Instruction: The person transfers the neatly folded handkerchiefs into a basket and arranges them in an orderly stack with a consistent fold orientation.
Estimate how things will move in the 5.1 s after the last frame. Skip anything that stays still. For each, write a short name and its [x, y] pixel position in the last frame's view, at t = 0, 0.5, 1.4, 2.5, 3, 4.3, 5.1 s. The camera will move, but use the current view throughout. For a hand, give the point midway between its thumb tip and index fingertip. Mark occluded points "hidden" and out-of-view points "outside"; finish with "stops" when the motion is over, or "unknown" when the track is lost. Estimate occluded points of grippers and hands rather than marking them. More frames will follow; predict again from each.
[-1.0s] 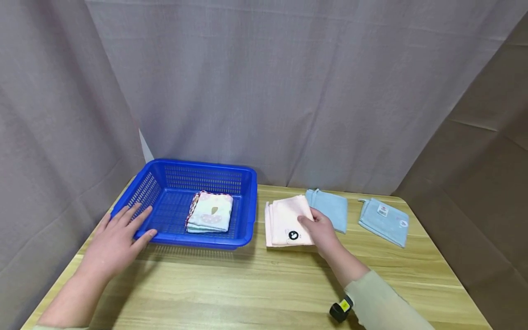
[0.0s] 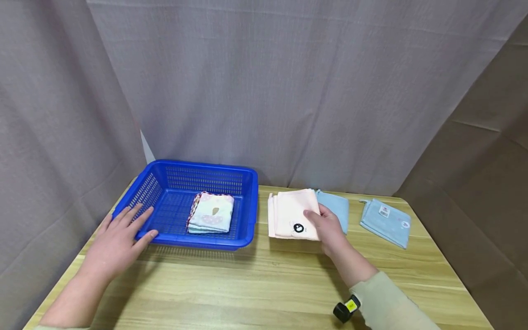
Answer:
folded pink handkerchief with black logo: [293, 214] [289, 209] [273, 202] [248, 202] [240, 200] [222, 199] [211, 198]
right hand: [314, 206] [310, 201] [295, 194] [269, 193] [262, 192] [245, 189] [235, 187]

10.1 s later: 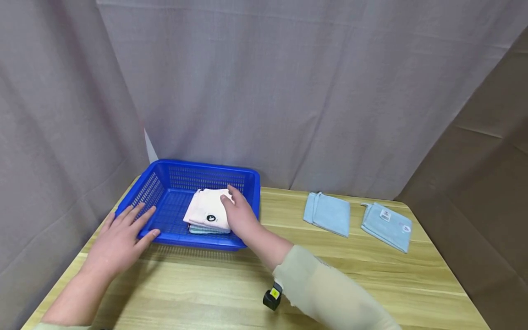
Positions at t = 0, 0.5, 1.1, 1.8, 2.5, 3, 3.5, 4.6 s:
right hand: [235, 189] [239, 197] [257, 207] [275, 224] [295, 238] [304, 239] [307, 240] [321, 232]

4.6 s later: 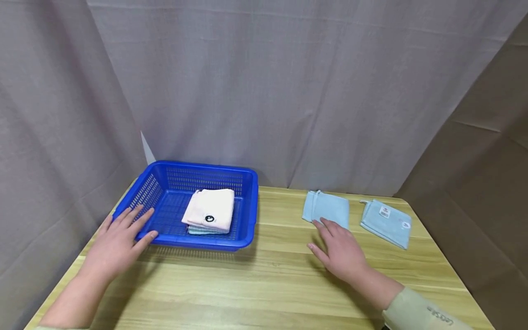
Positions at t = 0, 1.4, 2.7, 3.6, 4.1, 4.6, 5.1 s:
right hand: [320, 231] [339, 213] [350, 207] [352, 211] [351, 214] [350, 212] [351, 209]

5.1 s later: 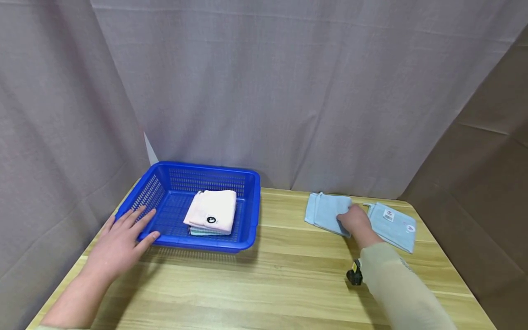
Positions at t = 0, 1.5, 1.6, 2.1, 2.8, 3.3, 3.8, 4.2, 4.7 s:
plain light blue folded handkerchief: [328, 212] [325, 207] [323, 207] [322, 208] [319, 214] [320, 216] [318, 217] stops
right hand: [353, 212] [348, 201] [347, 201] [345, 200] [341, 204] stops

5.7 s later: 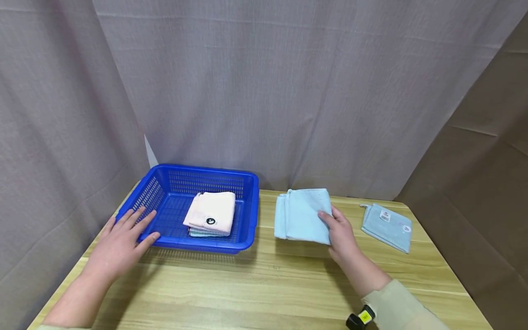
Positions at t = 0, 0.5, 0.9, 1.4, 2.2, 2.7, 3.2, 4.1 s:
plain light blue folded handkerchief: [303, 216] [297, 213] [293, 210] [283, 208] [266, 206] [255, 204] [247, 200] hidden
right hand: [329, 205] [323, 202] [319, 200] [308, 199] [292, 197] [282, 194] [275, 192] unknown

